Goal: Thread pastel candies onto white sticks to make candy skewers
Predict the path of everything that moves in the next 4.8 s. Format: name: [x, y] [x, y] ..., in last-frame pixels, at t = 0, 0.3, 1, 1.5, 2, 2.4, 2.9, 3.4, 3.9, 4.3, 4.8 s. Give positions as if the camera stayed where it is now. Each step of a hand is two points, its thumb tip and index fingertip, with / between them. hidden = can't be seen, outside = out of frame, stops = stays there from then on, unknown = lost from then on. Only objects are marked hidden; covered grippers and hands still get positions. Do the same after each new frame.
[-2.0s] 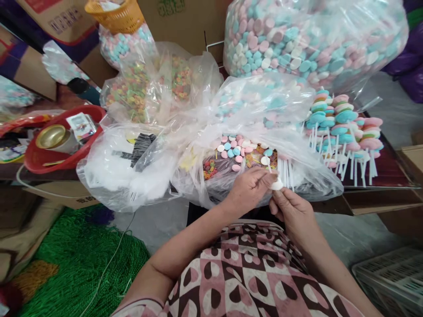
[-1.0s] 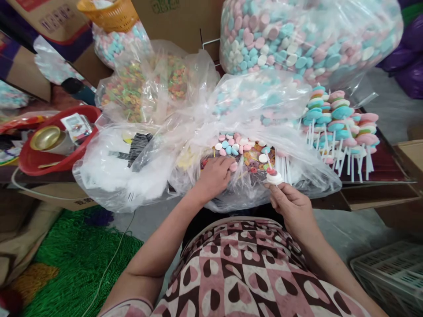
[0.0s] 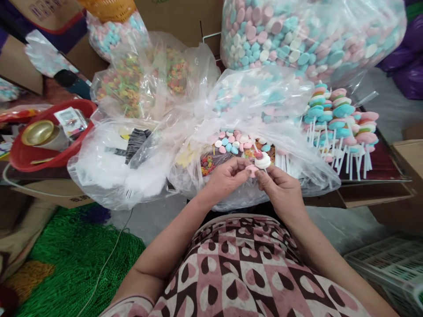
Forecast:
candy skewer with white base candy: [262, 160] [263, 159] [263, 186] [262, 188] [277, 182] [292, 182] [288, 182] [281, 182] [286, 183] [284, 182] [281, 182]
pink round candy: [251, 169] [249, 168] [247, 161] [250, 167] [275, 173] [292, 173] [288, 173] [279, 173] [286, 173] [282, 173] [279, 173]
left hand: [254, 169]/[254, 167] [253, 168]/[251, 165] [250, 163]/[248, 156] [247, 172]/[254, 164] [249, 173]/[262, 160] [255, 169]/[253, 168] [257, 165]/[252, 162] [253, 161]/[252, 161] [258, 158]/[256, 158] [258, 164]/[256, 164] [260, 157]/[259, 156]
right hand: [256, 171]/[253, 169] [262, 170]/[258, 176] [269, 201]/[260, 204] [266, 201]/[258, 206] [277, 192]/[268, 196] [290, 194]/[280, 196] [287, 195]/[276, 196] [281, 194]/[272, 197] [284, 194]/[275, 197] [283, 194]/[274, 197] [280, 194]/[272, 197]

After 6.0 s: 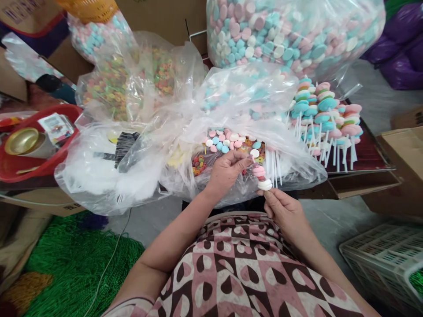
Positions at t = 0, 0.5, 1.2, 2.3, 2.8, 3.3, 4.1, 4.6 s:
candy skewer with white base candy: [262, 179] [260, 181] [273, 177] [255, 150] [248, 151] [251, 150] [252, 178] [261, 160]
pink round candy: [259, 172] [256, 174] [272, 172] [252, 145] [246, 144] [248, 142] [249, 173] [257, 154]
dark red gummy ring: [251, 158] [252, 167] [272, 165] [248, 137] [242, 137] [244, 134] [244, 167] [253, 146]
blue and pink round candy: hidden hidden hidden [228, 154] [232, 160] [237, 161] [236, 157] [253, 172]
left hand: [255, 158]/[249, 159] [255, 159]/[255, 160] [226, 150]/[226, 148] [229, 150]/[225, 152] [234, 156]/[231, 157] [244, 160]/[240, 156] [237, 155]/[236, 151] [252, 169]/[255, 166]
right hand: [264, 191]/[256, 194] [264, 195]/[257, 199] [271, 188]/[263, 192] [250, 165]/[248, 167] [241, 167]/[241, 163] [249, 166]/[249, 172] [258, 193]/[252, 197] [261, 177]/[260, 182]

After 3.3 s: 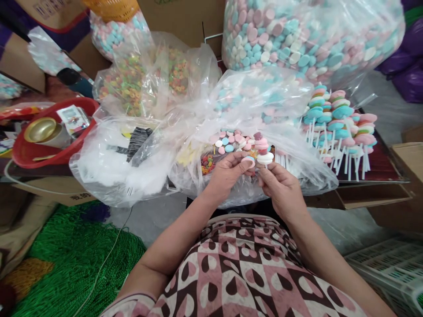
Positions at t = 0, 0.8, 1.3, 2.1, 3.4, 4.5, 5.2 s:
candy skewer with white base candy: [263, 151] [262, 180] [273, 162] [277, 159] [283, 156] [262, 177] [261, 178]
pink round candy: [261, 144] [259, 175] [269, 156] [275, 153] [281, 150] [259, 172] [258, 173]
dark red gummy ring: [258, 136] [254, 168] [265, 148] [271, 145] [277, 141] [253, 166] [252, 166]
blue and pink round candy: [249, 162] [248, 157] [264, 174] [265, 176] [268, 172] hidden hidden
left hand: [257, 161]/[252, 157] [249, 156]/[248, 152] [263, 171]/[266, 168] [264, 173]/[256, 170] [251, 159]/[253, 159] [246, 154]/[243, 147] [247, 159]/[246, 152]
right hand: [261, 167]/[260, 173] [268, 196]/[260, 199] [272, 180]/[270, 185] [273, 176]/[269, 176] [275, 173]/[274, 174] [273, 198]/[264, 198] [270, 196]/[262, 196]

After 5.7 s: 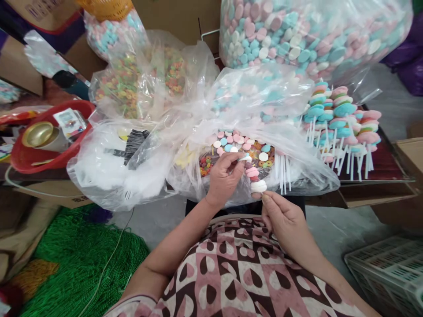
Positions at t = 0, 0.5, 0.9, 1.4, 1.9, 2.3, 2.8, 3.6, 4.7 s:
candy skewer with white base candy: [254, 177] [248, 172] [263, 171] [275, 158] [339, 102] [336, 92] stops
pink round candy: [252, 173] [245, 170] [259, 169] [273, 155] [335, 101] [336, 91] stops
dark red gummy ring: [249, 166] [239, 164] [252, 164] [267, 148] hidden hidden hidden hidden hidden
white and blue round candy: [246, 158] [236, 158] [252, 158] [266, 139] [318, 96] [336, 81] stops
white stick: hidden hidden hidden hidden hidden hidden [285, 171] [266, 185] [264, 151]
left hand: [243, 162]/[246, 156] [234, 146]/[235, 142] [253, 150]/[249, 150] [237, 144]/[243, 140] [235, 158]/[238, 154] [241, 161]/[243, 158] [242, 163]/[245, 159] [268, 169]/[264, 163] [243, 153]/[239, 153]
right hand: [262, 195]/[253, 198] [256, 187]/[250, 198] [275, 183]/[267, 195] [293, 186]/[271, 184] [357, 114]/[346, 112] [280, 173]/[285, 163] [289, 165]/[287, 172] [270, 204]/[267, 206] [267, 156]/[263, 156]

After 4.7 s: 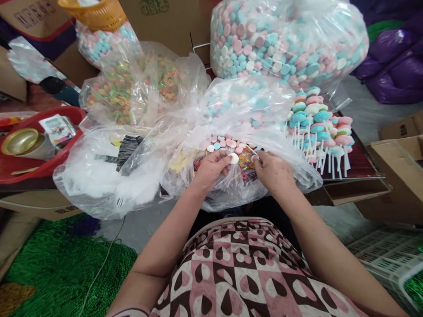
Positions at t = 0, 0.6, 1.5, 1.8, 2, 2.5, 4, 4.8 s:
white stick: [255, 154] [262, 159] [271, 174] [254, 182] [253, 184] [255, 186] [279, 183] [262, 185]
white round candy: [233, 158] [242, 167] [239, 165] [239, 165] [241, 166] [249, 174] [278, 179] [263, 186]
left hand: [235, 156]/[232, 156] [240, 166]/[239, 164] [243, 163]/[243, 164] [242, 164]/[242, 163] [244, 165]/[244, 163] [250, 176]/[250, 172] [250, 166]/[249, 170] [254, 162]/[251, 166]
right hand: [258, 159]/[255, 159] [249, 157]/[253, 164] [263, 165]/[255, 158] [254, 193]/[243, 188] [255, 194]/[243, 190] [257, 193]/[247, 192] [277, 188]/[270, 194] [265, 196]/[257, 200]

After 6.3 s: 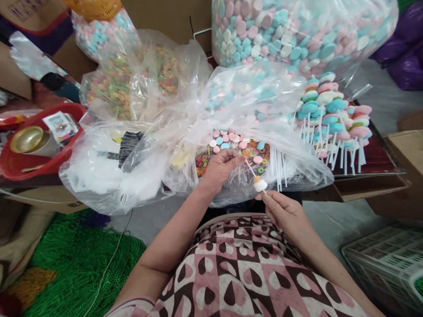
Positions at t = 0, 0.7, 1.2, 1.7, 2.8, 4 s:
green gummy ring: [243, 158] [260, 170] [260, 170] [260, 170] [251, 173] hidden
pink and blue round candy: hidden hidden hidden hidden [242, 158] [250, 168]
left hand: [245, 157]/[238, 158] [244, 163]/[248, 163] [222, 158]/[221, 159] [224, 146]/[226, 146] [244, 160]/[243, 151] [252, 169]/[253, 163]

